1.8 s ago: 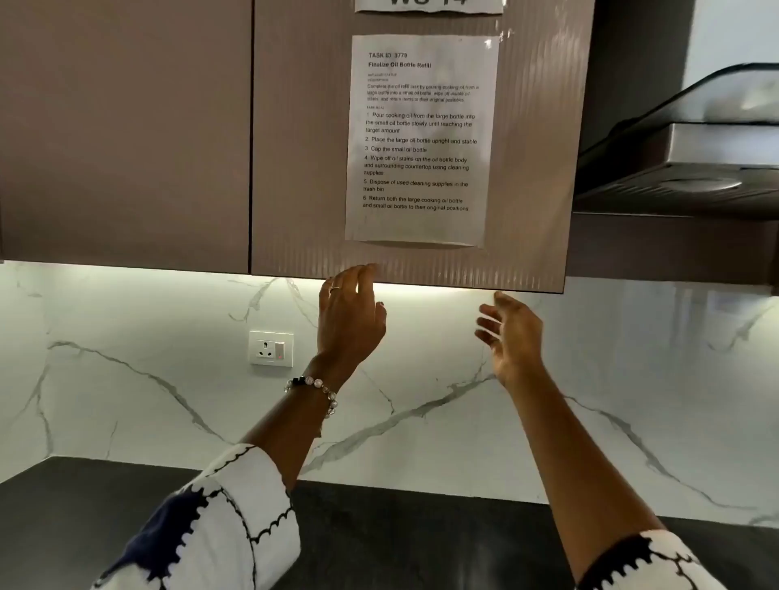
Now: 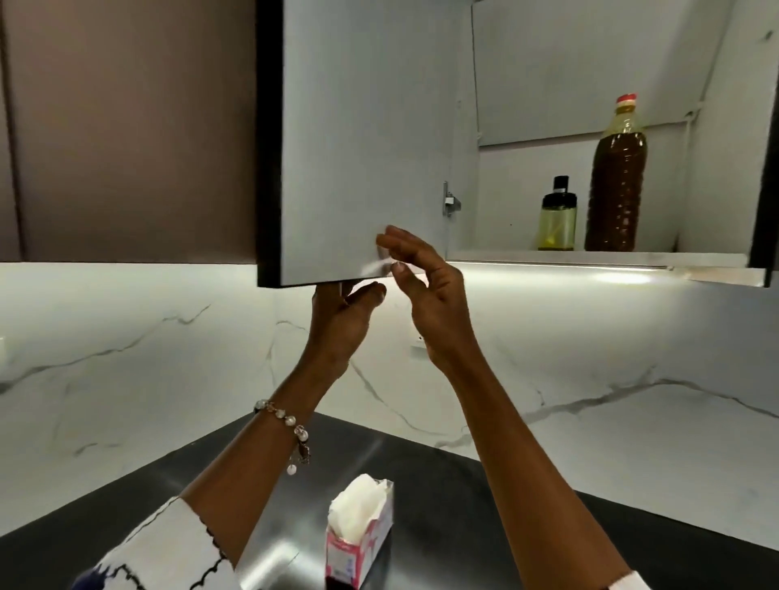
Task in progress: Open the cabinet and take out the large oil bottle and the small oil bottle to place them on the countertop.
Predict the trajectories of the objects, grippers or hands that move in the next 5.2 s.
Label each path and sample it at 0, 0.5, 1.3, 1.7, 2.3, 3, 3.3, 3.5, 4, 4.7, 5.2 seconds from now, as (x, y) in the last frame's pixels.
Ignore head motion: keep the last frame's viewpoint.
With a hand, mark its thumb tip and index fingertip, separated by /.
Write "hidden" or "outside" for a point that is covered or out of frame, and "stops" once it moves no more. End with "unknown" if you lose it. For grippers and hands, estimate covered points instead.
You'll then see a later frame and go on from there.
large plastic oil bottle: (617, 182) (617, 182) (617, 182) (617, 182) (614, 186) (649, 169) (663, 266) (667, 364) (635, 547) (594, 537) (600, 539)
small glass oil bottle: (557, 224) (557, 224) (557, 224) (557, 224) (558, 227) (555, 230) (553, 312) (560, 406) (555, 572) (516, 555) (516, 548)
red bottle cap: (626, 99) (626, 99) (626, 99) (626, 99) (624, 104) (673, 52) (682, 144) (691, 252) (642, 440) (596, 457) (608, 466)
black spout cap: (560, 195) (560, 195) (560, 195) (560, 195) (559, 196) (554, 192) (552, 270) (560, 361) (555, 528) (517, 524) (517, 521)

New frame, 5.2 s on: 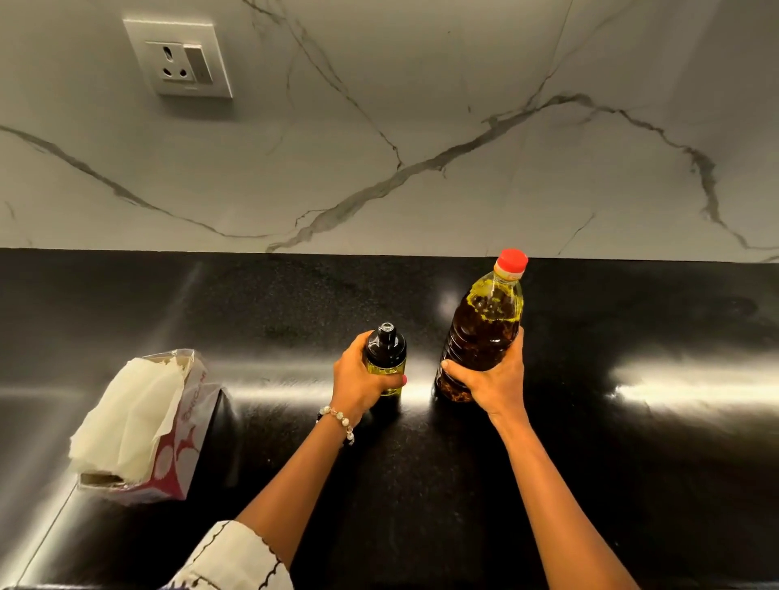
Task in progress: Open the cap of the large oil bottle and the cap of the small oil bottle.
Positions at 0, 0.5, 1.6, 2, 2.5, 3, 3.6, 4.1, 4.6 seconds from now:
large plastic oil bottle: (482, 335) (493, 345) (519, 356) stops
red bottle cap: (512, 260) (525, 269) (556, 271) (552, 273) (552, 274) (545, 274) (549, 272) stops
left hand: (408, 382)/(385, 339) (364, 347)/(349, 316) (546, 310)/(522, 275) (543, 310)/(518, 279) (541, 314)/(522, 284) (541, 313)/(515, 273) (538, 311)/(518, 275) stops
right hand: (441, 364)/(493, 318) (476, 359)/(507, 309) (511, 270)/(512, 255) (517, 268)/(509, 253) (498, 275)/(509, 256) (506, 271)/(498, 254) (509, 270)/(509, 253) (502, 269)/(509, 249) (515, 272)/(503, 248)

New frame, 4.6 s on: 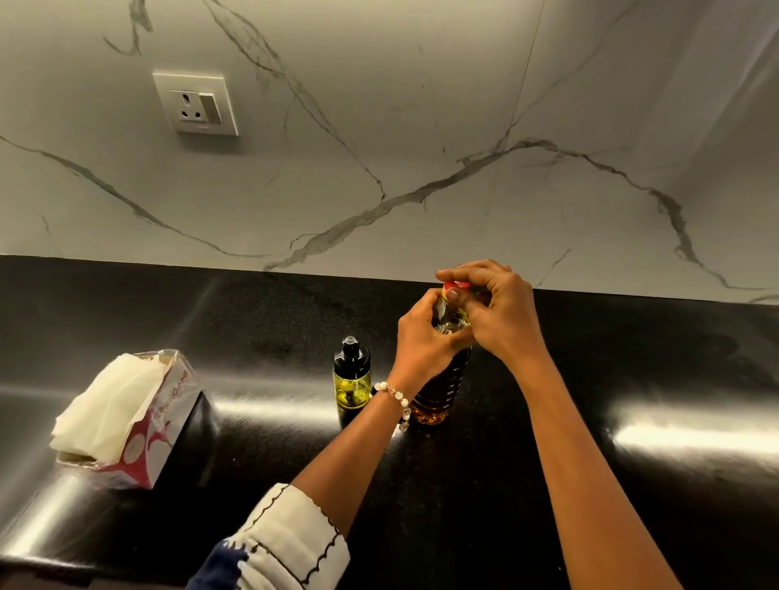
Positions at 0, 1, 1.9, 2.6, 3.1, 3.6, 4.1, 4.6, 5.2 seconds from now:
red bottle cap: (456, 285) (458, 281) (458, 281) (457, 282) (457, 282) (457, 281) (457, 281) (478, 267) (506, 386)
right hand: (452, 288)/(442, 267) (445, 283)/(448, 261) (446, 283)/(453, 265) (447, 282)/(454, 262) (441, 290)/(451, 263) (441, 286)/(452, 263) (438, 286)/(451, 265) (485, 267)/(479, 253) (510, 371)/(498, 383)

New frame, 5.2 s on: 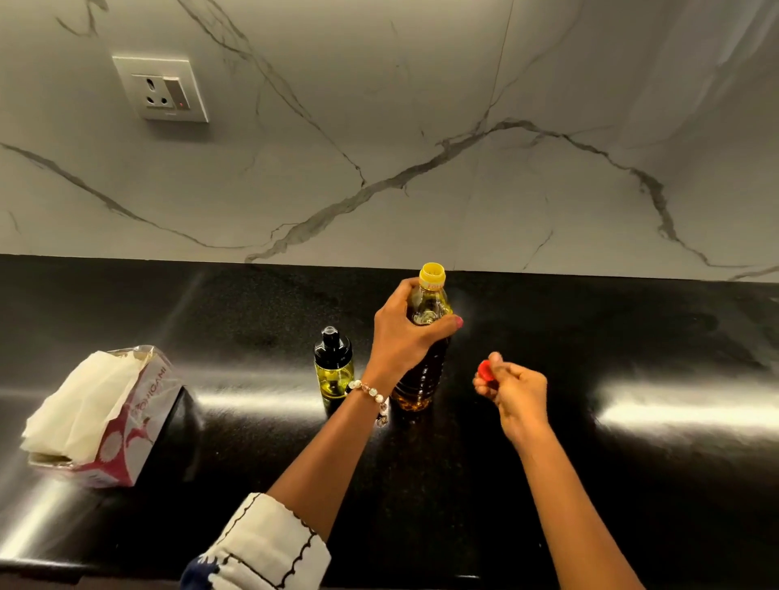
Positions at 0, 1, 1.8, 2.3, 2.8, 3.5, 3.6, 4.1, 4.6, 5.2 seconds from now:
red bottle cap: (487, 371) hidden (458, 415) stops
left hand: (461, 319)/(436, 290) (371, 370)/(369, 355) (336, 378)/(323, 343) (331, 378)/(331, 346) (337, 383)/(331, 346) (340, 382)/(328, 348) (341, 382)/(328, 348) (336, 384)/(329, 355) (333, 382)/(330, 351) (339, 385)/(330, 354)
right hand: (492, 356)/(480, 368) (440, 380)/(436, 402) (303, 345)/(338, 330) (303, 362)/(331, 348) (307, 368)/(335, 333) (315, 370)/(324, 332) (314, 375)/(321, 325) (312, 372)/(321, 327) (308, 369)/(336, 314) (309, 368)/(334, 314)

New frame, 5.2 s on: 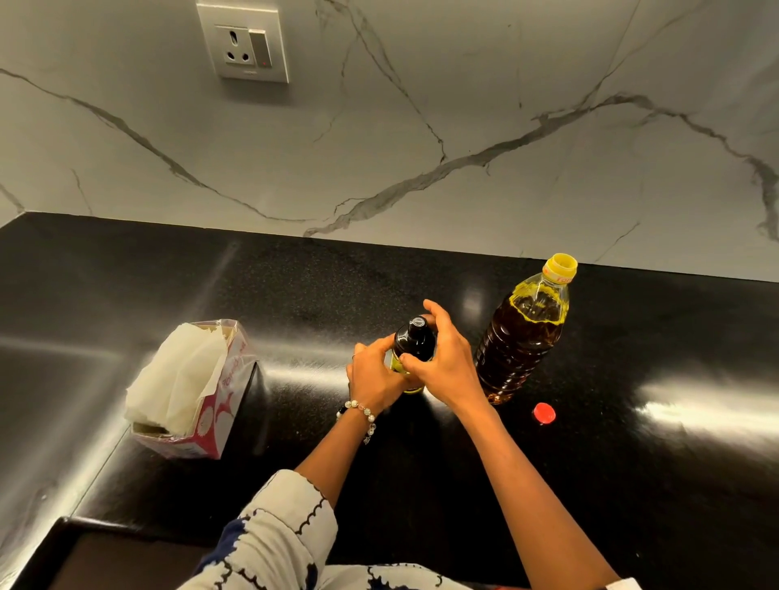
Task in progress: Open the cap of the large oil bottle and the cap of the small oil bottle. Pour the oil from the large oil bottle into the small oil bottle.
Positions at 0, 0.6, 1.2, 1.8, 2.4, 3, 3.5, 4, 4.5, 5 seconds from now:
black spout cap: (415, 338) (415, 340) (415, 338) (415, 337) (413, 338) (414, 337) (447, 359) (461, 424) (453, 442) (453, 442)
left hand: (422, 374)/(412, 340) (423, 373)/(412, 340) (425, 373)/(413, 342) (425, 375)/(414, 343) (423, 376)/(413, 344) (425, 377)/(412, 343) (427, 380)/(408, 342) (424, 382)/(396, 345) stops
right hand: (398, 355)/(424, 300) (393, 364)/(421, 297) (395, 357)/(423, 299) (393, 351)/(423, 302) (393, 357)/(431, 295) (395, 353)/(417, 317) (435, 355)/(452, 335) (446, 439)/(466, 393) (482, 396)/(512, 378) (486, 352)/(543, 308)

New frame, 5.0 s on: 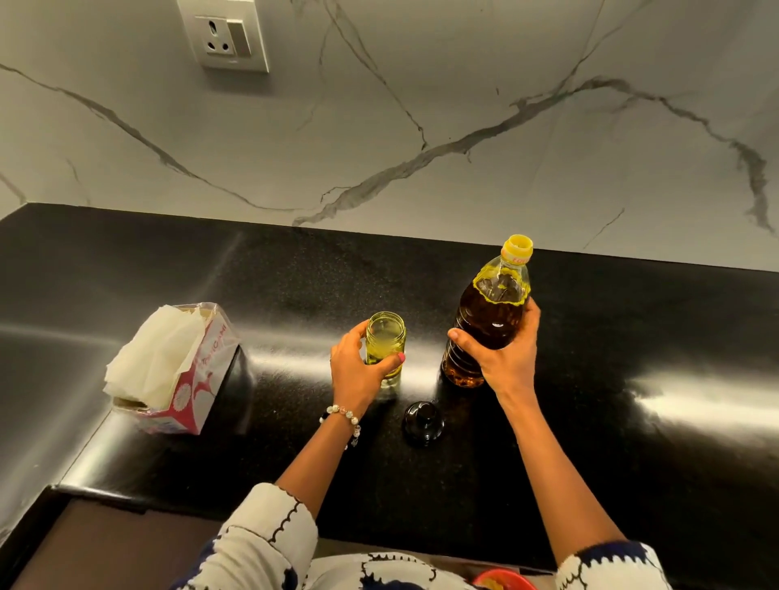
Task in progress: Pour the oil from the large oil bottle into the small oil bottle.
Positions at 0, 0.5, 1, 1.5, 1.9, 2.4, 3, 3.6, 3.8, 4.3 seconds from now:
large plastic oil bottle: (488, 316) (490, 315) (483, 308) (470, 312) (486, 330) (488, 330) (490, 322) (494, 319) stops
right hand: (452, 333)/(512, 291) (458, 327)/(502, 284) (455, 326)/(487, 268) (450, 341)/(459, 274) (454, 354)/(449, 287) (453, 350)/(443, 285) (456, 341)/(439, 279) (462, 337)/(441, 275) (462, 336)/(442, 274) (461, 330)/(439, 269)

